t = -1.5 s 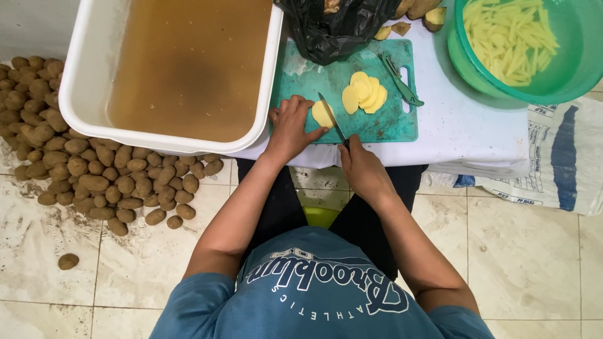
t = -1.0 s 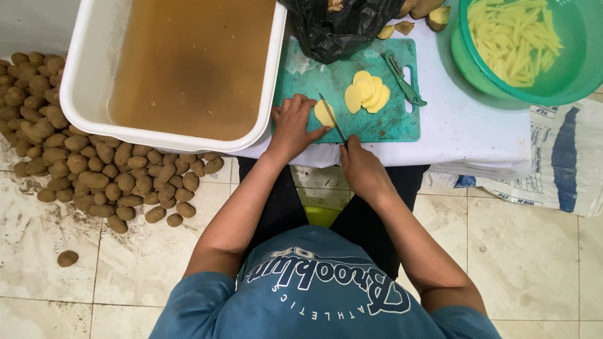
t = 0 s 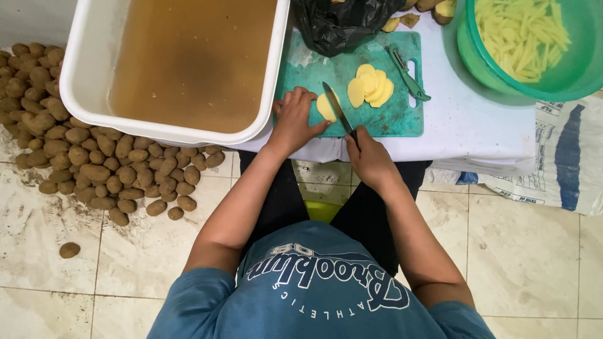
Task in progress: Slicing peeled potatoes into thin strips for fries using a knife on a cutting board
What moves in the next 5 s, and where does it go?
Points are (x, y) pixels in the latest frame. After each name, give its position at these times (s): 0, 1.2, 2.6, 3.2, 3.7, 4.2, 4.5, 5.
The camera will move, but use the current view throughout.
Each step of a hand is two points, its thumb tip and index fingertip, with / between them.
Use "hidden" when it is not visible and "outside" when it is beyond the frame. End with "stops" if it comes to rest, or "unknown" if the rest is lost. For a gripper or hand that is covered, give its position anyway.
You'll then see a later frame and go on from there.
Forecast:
right hand: (347, 138)/(357, 131) (343, 145)/(351, 139) (341, 146)/(350, 140) (343, 146)/(351, 139) (350, 141)/(352, 157) (341, 147)/(347, 145) (340, 147)/(350, 139) (341, 147)/(350, 139)

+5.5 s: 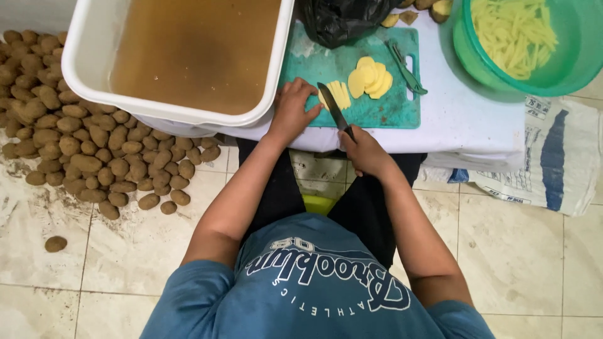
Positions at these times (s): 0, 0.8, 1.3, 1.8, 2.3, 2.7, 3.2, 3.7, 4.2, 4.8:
black-handled kitchen knife: (340, 119) (387, 135) (375, 125) (360, 126) (342, 107) (351, 100) (326, 95) stops
large potato slice, cut into strips: (336, 95) (333, 96) (333, 96) (334, 95) (315, 75) (296, 81) (297, 84) (300, 87) (306, 92) (306, 95)
left hand: (321, 108)/(316, 96) (320, 103)/(319, 96) (321, 105)/(319, 93) (316, 99)/(318, 87) (286, 64)/(319, 55) (284, 67)/(304, 54) (282, 68)/(305, 56) (281, 64)/(311, 59) (304, 76)/(316, 67) (304, 81)/(319, 68)
right hand: (344, 132)/(343, 147) (393, 137)/(395, 156) (377, 123)/(381, 144) (363, 123)/(364, 145) (348, 128)/(358, 128) (354, 130)/(360, 111) (340, 96)/(342, 77) (337, 79)/(338, 66) (319, 78)/(318, 73) (306, 101)/(314, 86)

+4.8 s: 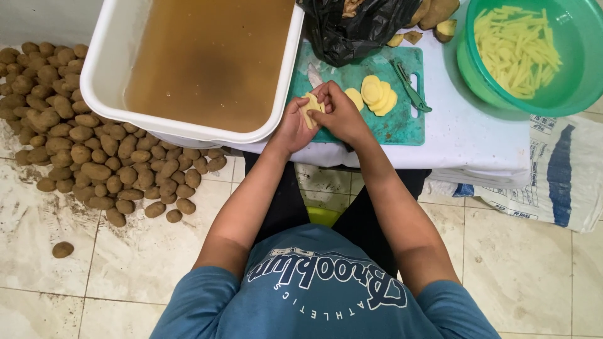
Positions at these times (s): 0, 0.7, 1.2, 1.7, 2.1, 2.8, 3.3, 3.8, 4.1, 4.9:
large potato slice, cut into strips: (311, 109) (318, 109) (319, 103) (317, 107) (322, 106) (534, 58) hidden hidden hidden hidden
left hand: (308, 97)/(323, 84) (315, 98)/(326, 85) (311, 91)/(326, 81) (304, 88)/(324, 82) (295, 87)/(324, 80) (299, 92)/(330, 89) (306, 93)/(337, 91) (307, 91)/(340, 90) (306, 89)/(340, 89) (310, 94)/(344, 96)
right hand: (310, 115)/(319, 101) (316, 114)/(329, 101) (322, 104)/(335, 96) (309, 116)/(318, 92) (318, 112)/(325, 92) (519, 74)/(541, 51) (473, 73)/(496, 56) (551, 50)/(560, 42) (574, 35)/(581, 23) (497, 34)/(517, 35)

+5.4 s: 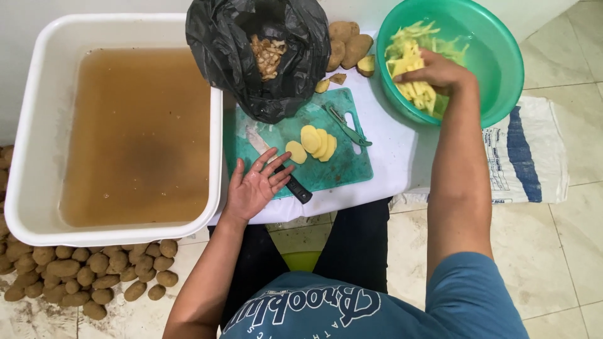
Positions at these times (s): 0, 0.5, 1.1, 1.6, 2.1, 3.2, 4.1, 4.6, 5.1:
small oval potato slice: (296, 152) (296, 152) (296, 152) (296, 152) (286, 152) (254, 148) (263, 155) stops
left hand: (241, 158)/(275, 149) (238, 156)/(273, 147) (235, 156)/(269, 146) (235, 159)/(268, 150) (225, 160)/(260, 153) (255, 153)/(252, 148) (264, 169)/(252, 151) stops
right hand: (402, 82)/(401, 65) (453, 75)/(452, 54) (457, 54)/(454, 50) (432, 66)/(421, 61) (289, 159)/(284, 147) (272, 160)/(275, 148) (289, 181)/(292, 170) (280, 191)/(279, 169) (287, 187)/(285, 167)

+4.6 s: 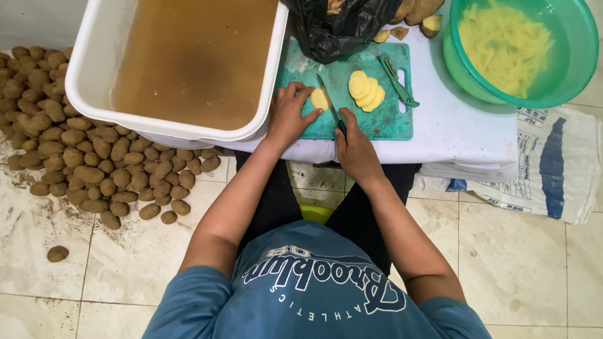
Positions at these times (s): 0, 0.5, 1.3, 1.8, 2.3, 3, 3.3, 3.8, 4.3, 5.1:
right hand: (337, 131)/(341, 109) (343, 130)/(346, 110) (338, 133)/(336, 109) (339, 135)/(335, 110) (342, 127)/(342, 107) (340, 135)/(336, 111) (344, 137)/(342, 113) (345, 144)/(341, 119) (340, 136)/(338, 111) (341, 137)/(338, 111)

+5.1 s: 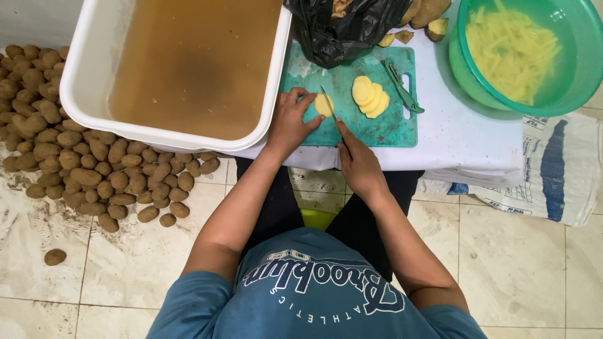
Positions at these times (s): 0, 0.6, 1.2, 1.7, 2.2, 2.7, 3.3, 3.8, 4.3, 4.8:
right hand: (342, 146)/(339, 119) (341, 146)/(338, 122) (342, 147)/(337, 121) (345, 143)/(340, 121) (338, 146)/(334, 120) (337, 147)/(334, 123) (339, 146)/(337, 122) (336, 149)/(333, 124) (336, 150)/(334, 124) (350, 144)/(351, 120)

